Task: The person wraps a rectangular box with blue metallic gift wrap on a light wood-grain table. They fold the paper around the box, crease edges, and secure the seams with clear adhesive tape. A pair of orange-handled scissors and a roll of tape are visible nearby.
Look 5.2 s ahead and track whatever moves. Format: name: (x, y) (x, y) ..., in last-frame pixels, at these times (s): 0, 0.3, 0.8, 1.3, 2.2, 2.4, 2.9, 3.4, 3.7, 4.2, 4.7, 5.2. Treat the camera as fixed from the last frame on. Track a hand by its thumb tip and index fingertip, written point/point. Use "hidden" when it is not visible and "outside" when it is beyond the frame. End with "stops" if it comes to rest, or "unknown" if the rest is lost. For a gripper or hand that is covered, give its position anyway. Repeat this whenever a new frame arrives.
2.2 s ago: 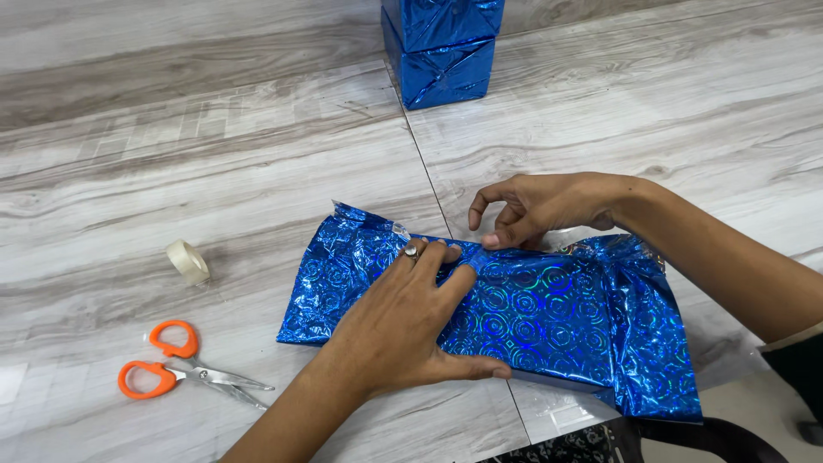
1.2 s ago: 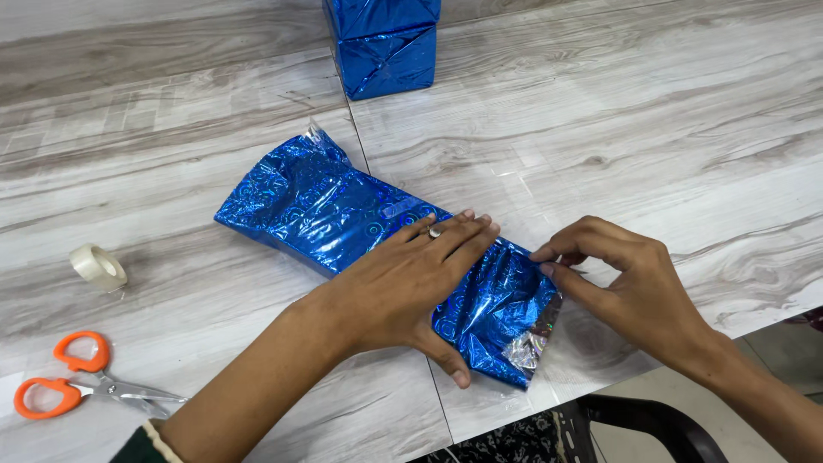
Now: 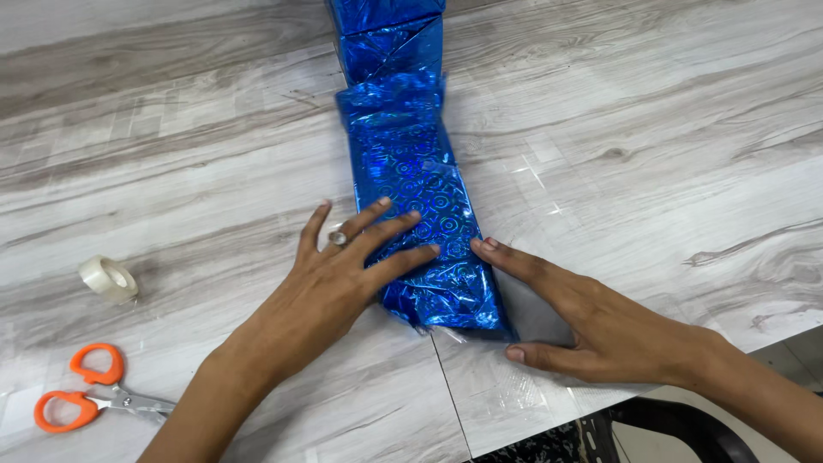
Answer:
left hand: (370, 285)/(430, 244) (382, 372)/(377, 190) (385, 285)/(378, 206) (409, 293)/(419, 212) (440, 281)/(402, 224) (438, 279)/(399, 217) (429, 285)/(399, 210) (427, 281)/(384, 210) (426, 288)/(381, 199) (355, 294)/(383, 282) (368, 334)/(385, 324) (404, 288)/(421, 271)
right hand: (513, 356)/(491, 247) (526, 296)/(501, 219) (452, 285)/(437, 233) (476, 239)/(457, 199) (468, 242)/(451, 193) (479, 254)/(454, 194) (462, 279)/(441, 190) (473, 282)/(440, 207) (464, 278)/(439, 208) (465, 280)/(440, 211) (465, 284)/(439, 214) (463, 285)/(430, 217)

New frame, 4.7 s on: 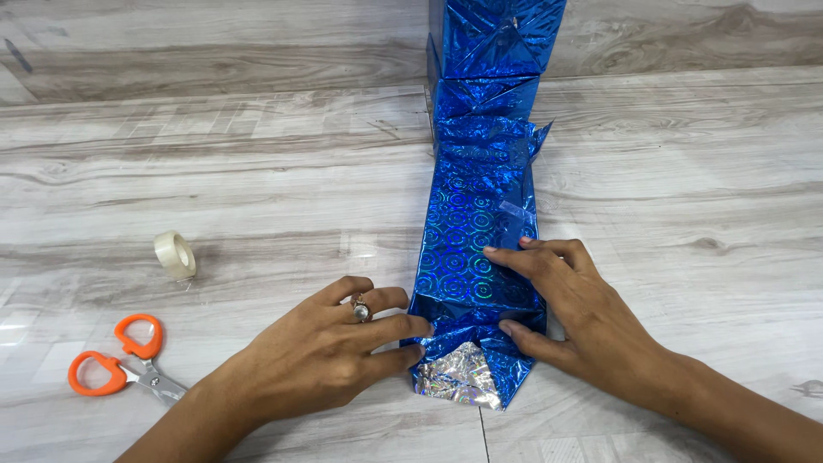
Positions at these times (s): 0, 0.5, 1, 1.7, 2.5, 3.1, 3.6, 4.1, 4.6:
box in blue metallic gift wrap: (481, 247) (466, 240) (467, 238) (462, 243) (456, 232) (460, 242) (471, 243) (466, 232) (432, 225)
left hand: (391, 363)/(411, 356) (439, 323)/(462, 308) (450, 315)/(468, 297) (448, 346)/(477, 325) (471, 333)/(499, 325) (420, 370)/(436, 249) (447, 299)/(421, 261) (387, 215)/(383, 173) (547, 248)/(477, 155)
right hand: (503, 334)/(490, 253) (501, 335)/(480, 255) (502, 333)/(480, 252) (492, 340)/(476, 254) (477, 339)/(477, 234) (508, 331)/(500, 216) (509, 330)/(501, 224) (591, 233)/(600, 143) (567, 262)/(563, 163)

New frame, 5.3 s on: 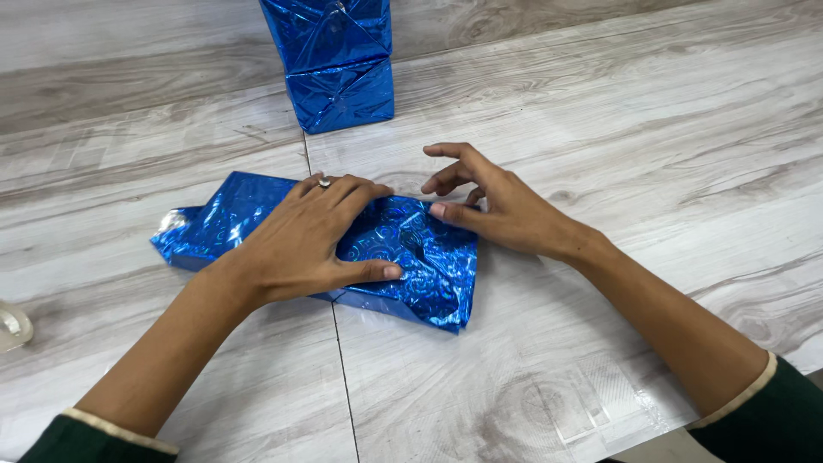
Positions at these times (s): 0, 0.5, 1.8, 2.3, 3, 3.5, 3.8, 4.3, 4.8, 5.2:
box in blue metallic gift wrap: (328, 247) (363, 248) (358, 241) (354, 236) (342, 234) (347, 235) (348, 233) (332, 238) (304, 253) (216, 211)
left hand: (399, 280)/(382, 196) (357, 294)/(325, 208) (396, 377)/(389, 338) (373, 387)/(378, 318) (313, 312)/(278, 259) (328, 310)/(286, 262) (336, 316)/(287, 257) (277, 290)/(245, 229) (208, 241)/(186, 111) outside/(24, 127)
right hand: (433, 212)/(426, 152) (427, 230)/(417, 169) (431, 301)/(393, 166) (411, 298)/(390, 173) (368, 311)/(381, 203) (394, 302)/(400, 198) (392, 307)/(393, 196) (430, 332)/(420, 186) (315, 294)/(233, 133) (251, 252)/(315, 85)

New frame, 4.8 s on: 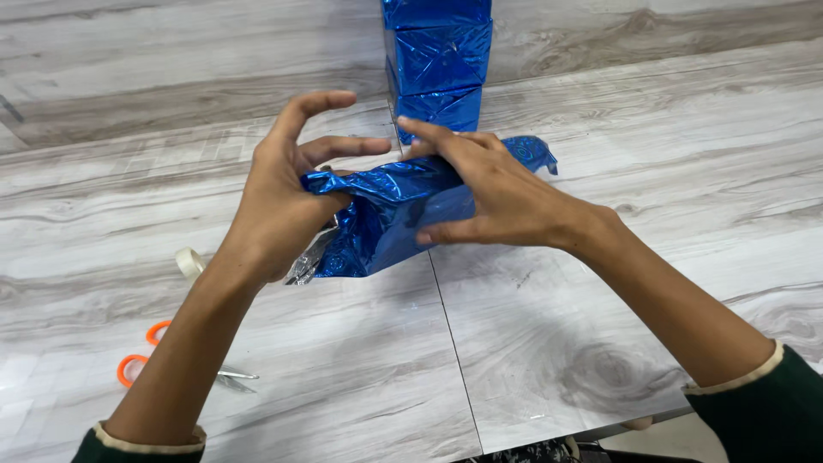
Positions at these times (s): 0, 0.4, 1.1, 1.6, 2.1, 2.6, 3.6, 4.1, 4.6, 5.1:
box in blue metallic gift wrap: (418, 212) (395, 167) (419, 236) (415, 230) (416, 227) (415, 246) (408, 228) (404, 226) (420, 230) (426, 237)
left hand: (347, 200)/(347, 108) (320, 161)/(285, 109) (362, 141)/(376, 146) (411, 99)/(356, 9) (425, 156)/(309, 63) (432, 162)/(345, 23) (401, 165)/(342, 114) (378, 154)/(307, 101) (441, 173)/(379, 79) (442, 161)/(390, 74)
right hand: (419, 246)/(396, 121) (417, 193)/(450, 93) (470, 163)/(496, 58) (463, 156)/(497, 29) (494, 100)/(482, 63) (472, 185)/(470, 86) (569, 134)/(625, 35) (485, 236)/(567, 123) (460, 245)/(533, 130) (525, 225)/(616, 109)

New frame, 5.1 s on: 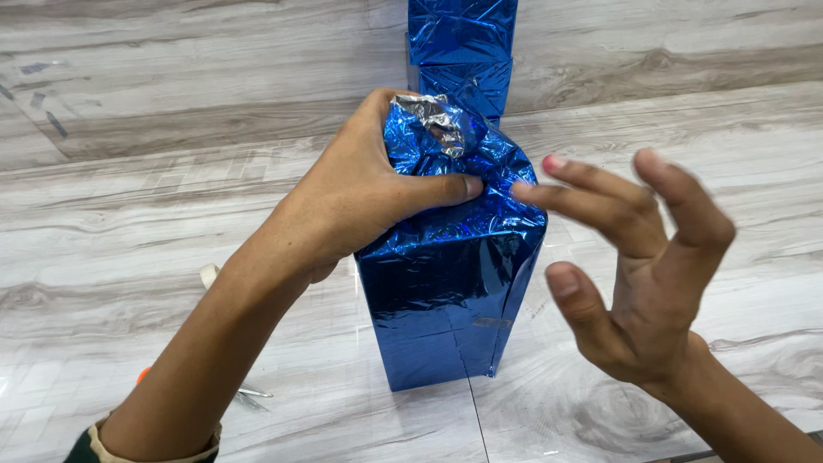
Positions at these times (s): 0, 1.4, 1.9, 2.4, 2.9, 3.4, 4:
box in blue metallic gift wrap: (446, 264) (432, 257) (436, 254) (435, 249) (440, 260) (434, 262) (444, 266)
left hand: (467, 195)/(420, 113) (481, 149)/(500, 137) (483, 127)/(497, 124) (478, 177)/(362, 29) (461, 166)/(341, 19) (456, 169)/(348, 12) (459, 176)/(400, 46)
right hand: (544, 258)/(631, 160) (491, 278)/(537, 192) (490, 285)/(532, 195) (483, 293)/(514, 201) (567, 207)/(637, 101) (482, 180)/(532, 66) (499, 178)/(568, 56)

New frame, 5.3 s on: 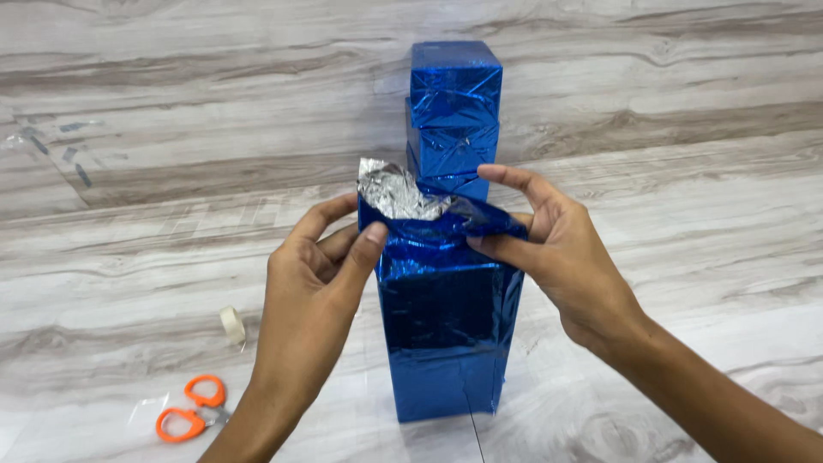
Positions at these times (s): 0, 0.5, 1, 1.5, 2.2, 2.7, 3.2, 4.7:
box in blue metallic gift wrap: (445, 306) (441, 303) (439, 304) (450, 313) (462, 317) (458, 322) (457, 325) (466, 328)
left hand: (386, 235)/(361, 195) (343, 196)/(307, 154) (420, 240)/(414, 223) (411, 225)/(346, 185) (440, 263)/(419, 220) (441, 267)/(427, 224) (483, 294)/(444, 230) (480, 256)/(410, 210)
right hand: (473, 240)/(477, 171) (471, 243)/(476, 173) (486, 225)/(508, 151) (494, 254)/(553, 149) (524, 242)/(583, 173) (491, 277)/(561, 212) (467, 328)/(532, 243) (469, 233)/(496, 140)

